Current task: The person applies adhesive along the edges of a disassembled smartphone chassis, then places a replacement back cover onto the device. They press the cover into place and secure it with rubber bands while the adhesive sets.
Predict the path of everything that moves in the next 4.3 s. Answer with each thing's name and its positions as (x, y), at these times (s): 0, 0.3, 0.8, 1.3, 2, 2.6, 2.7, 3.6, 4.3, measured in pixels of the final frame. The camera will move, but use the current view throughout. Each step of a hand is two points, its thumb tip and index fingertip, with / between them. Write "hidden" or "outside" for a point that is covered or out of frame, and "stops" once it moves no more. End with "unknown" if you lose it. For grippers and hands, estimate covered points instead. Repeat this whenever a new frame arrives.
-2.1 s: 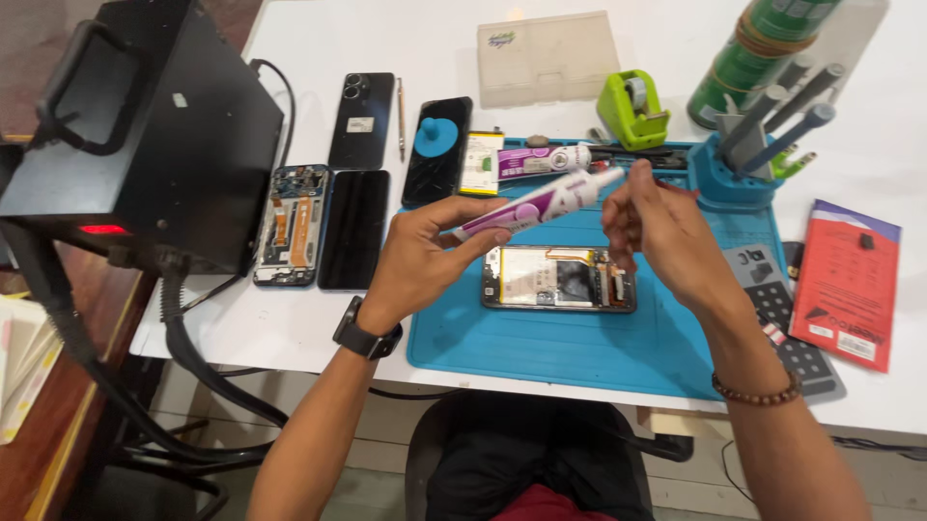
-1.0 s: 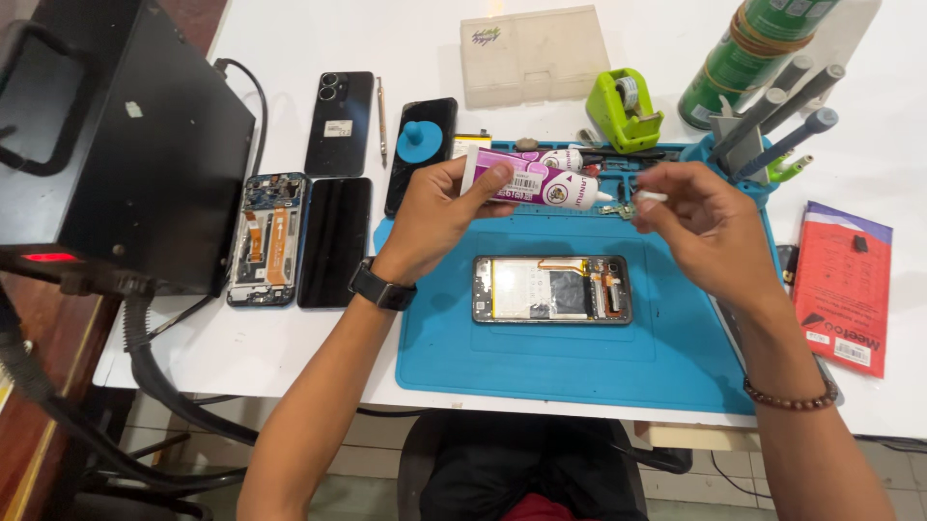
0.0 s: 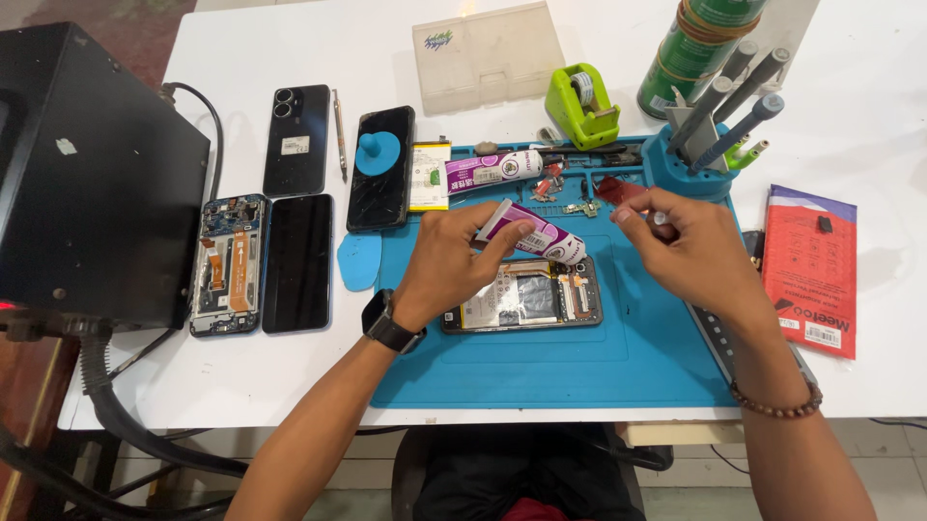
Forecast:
purple and white glue tube: (533, 233) (536, 235) (540, 235) (546, 241) (550, 246) (553, 250) (554, 253) (562, 267) (564, 281)
small white glue cap: (659, 219) (659, 219) (653, 225) (653, 225) (655, 229) (657, 232) (659, 240) (664, 306) (660, 309)
left hand: (528, 229)/(524, 222) (531, 230)/(523, 225) (534, 229)/(533, 218) (539, 237)/(538, 225) (541, 239)/(540, 224) (542, 243)/(541, 226) (543, 244)/(542, 229) (544, 256)/(548, 241) (549, 268)/(550, 253)

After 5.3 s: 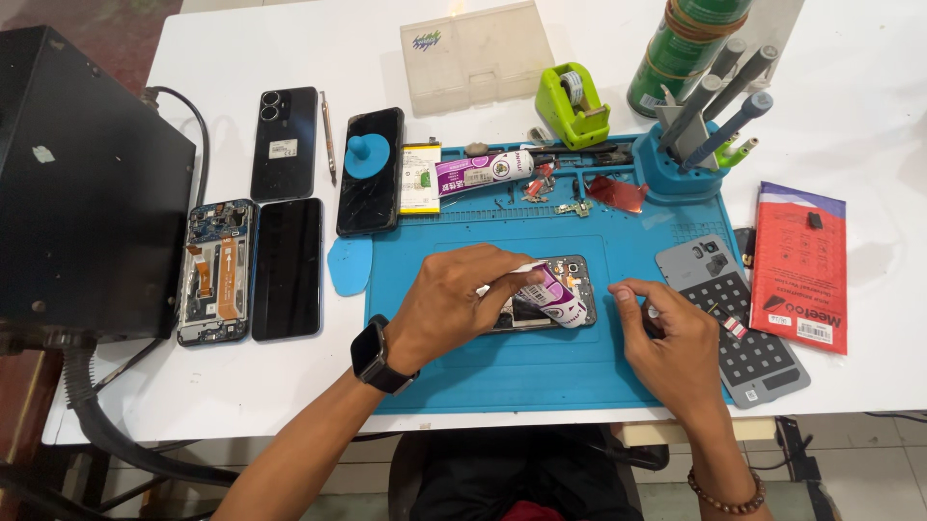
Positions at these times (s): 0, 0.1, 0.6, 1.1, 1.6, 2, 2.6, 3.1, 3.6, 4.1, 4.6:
purple and white glue tube: (547, 292) (547, 293) (539, 296) (525, 301) (509, 307) (491, 308) (469, 316) (454, 323) (437, 328) (416, 330) (394, 331)
left hand: (531, 282)/(535, 268) (527, 281)/(531, 265) (521, 287)/(523, 269) (504, 291)/(506, 274) (489, 300)/(491, 279) (472, 304)/(473, 285) (445, 317)/(448, 297) (428, 325)/(431, 299) (411, 327)/(411, 307) (394, 329)/(393, 306) (370, 330)/(368, 309)

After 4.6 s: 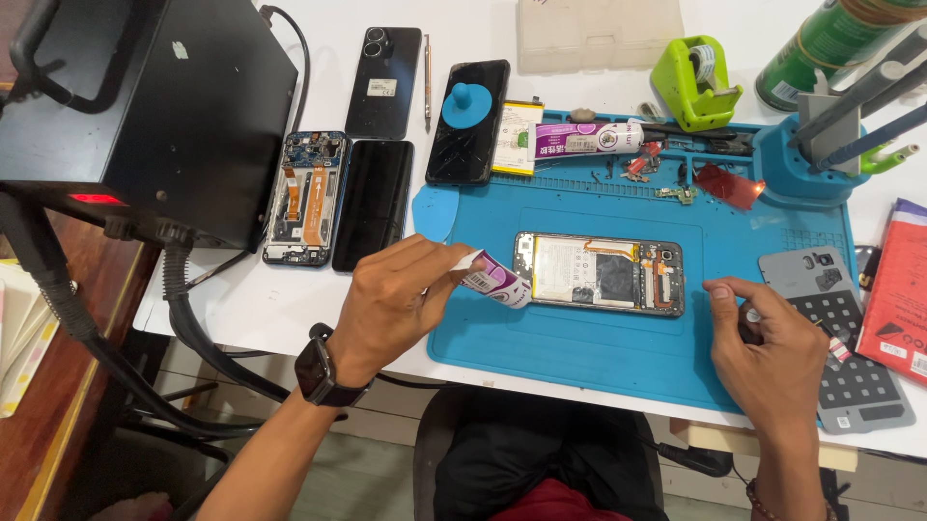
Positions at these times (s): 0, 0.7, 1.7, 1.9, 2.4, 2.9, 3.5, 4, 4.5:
purple and white glue tube: (491, 278) (470, 268) (475, 248) (478, 240) (481, 224) (485, 212) (495, 207) (515, 205) (526, 206)
left hand: (465, 272)/(471, 250) (442, 266)/(446, 241) (451, 243)/(453, 221) (455, 237)/(455, 215) (457, 219)/(459, 197) (460, 203)/(462, 185) (471, 195)/(473, 180) (491, 192)/(493, 179) (505, 191)/(508, 179)

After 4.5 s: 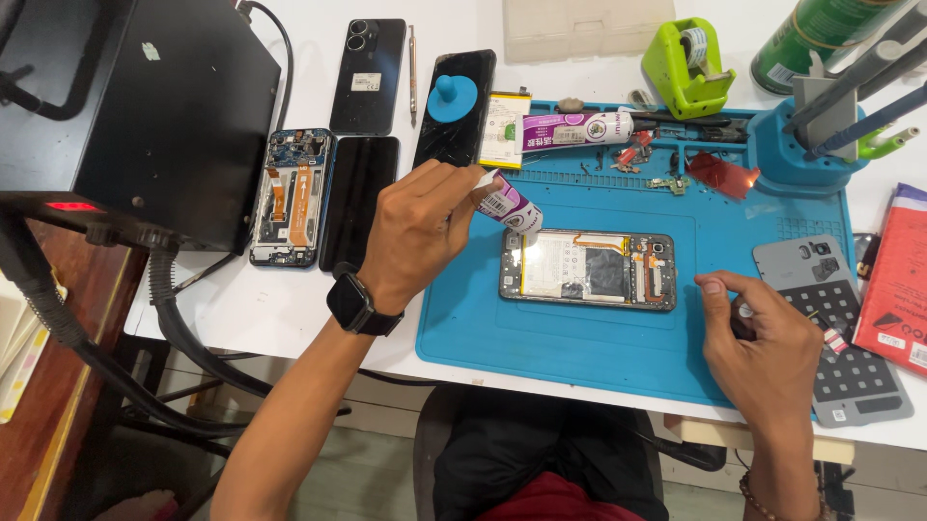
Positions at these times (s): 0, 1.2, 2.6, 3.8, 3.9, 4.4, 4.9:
purple and white glue tube: (507, 204) (585, 207) (605, 165) (646, 183) (652, 188) (633, 204) (626, 205)
small white glue cap: (744, 310) (616, 248) hidden (503, 104) stops
left hand: (484, 190)/(486, 177) (537, 243)/(552, 217) (700, 230)/(682, 207) (485, 101)/(483, 110) stops
right hand: (707, 280)/(710, 274) (576, 245)/(576, 235) (671, 202)/(675, 186) (678, 174)/(667, 154) (678, 179)/(670, 162) (649, 196)/(651, 200) (640, 196)/(645, 199)

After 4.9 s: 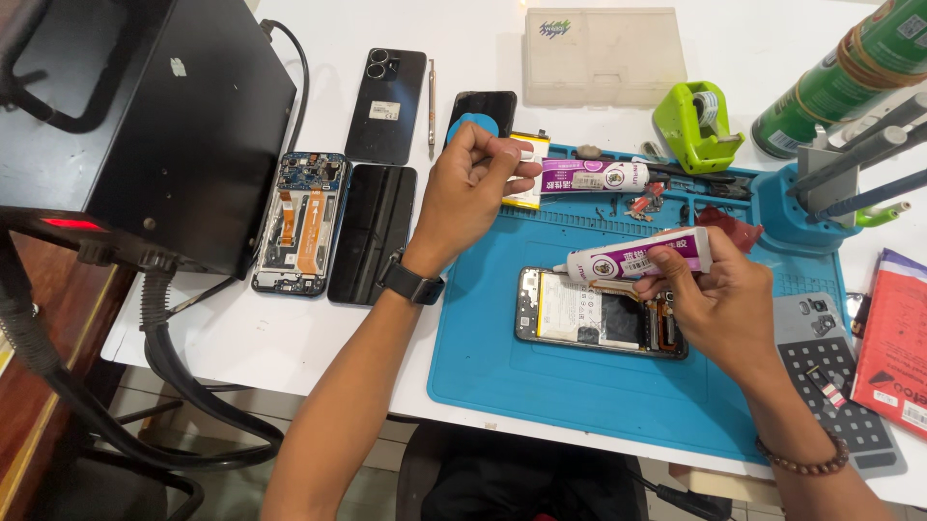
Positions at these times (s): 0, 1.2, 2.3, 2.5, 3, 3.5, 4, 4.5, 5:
purple and white glue tube: (640, 258) (657, 257) (680, 256) (685, 257) (690, 258) (698, 254) (708, 254) (716, 254) (722, 255)
small white glue cap: (527, 156) (528, 158) (532, 168) (531, 170) (530, 174) stops
right hand: (655, 251)/(659, 253) (674, 246)/(674, 248) (699, 244)/(700, 239) (702, 246)/(705, 246) (706, 245)/(713, 251) (714, 243)/(726, 248) (722, 240)/(735, 245) (732, 238)/(746, 242) (737, 238)/(753, 243)

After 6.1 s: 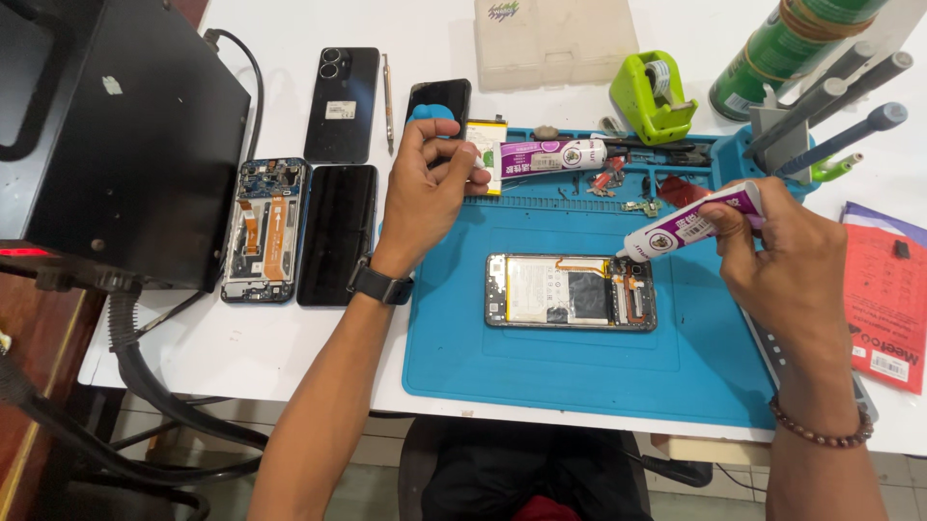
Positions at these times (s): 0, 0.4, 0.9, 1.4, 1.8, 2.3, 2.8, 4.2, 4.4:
purple and white glue tube: (694, 223) (697, 221) (704, 219) (711, 219) (716, 219) (721, 220) (723, 222) (684, 190) (677, 197)
small white glue cap: (479, 162) (479, 163) (480, 163) (481, 163) (483, 164) (482, 164) (483, 163) (570, 200) (567, 205)
left hand: (470, 150)/(458, 129) (470, 148)/(460, 131) (469, 148)/(461, 132) (471, 148)/(463, 134) (472, 151)/(463, 134) (472, 150)/(463, 135) (476, 149)/(479, 140) (573, 209)/(582, 197) (571, 213)/(579, 207)
right hand: (706, 201)/(723, 209) (709, 200)/(727, 209) (715, 195)/(738, 210) (728, 199)/(750, 207) (727, 197)/(753, 206) (732, 197)/(756, 206) (734, 200)/(761, 209) (736, 162)/(703, 180) (728, 170)/(697, 184)

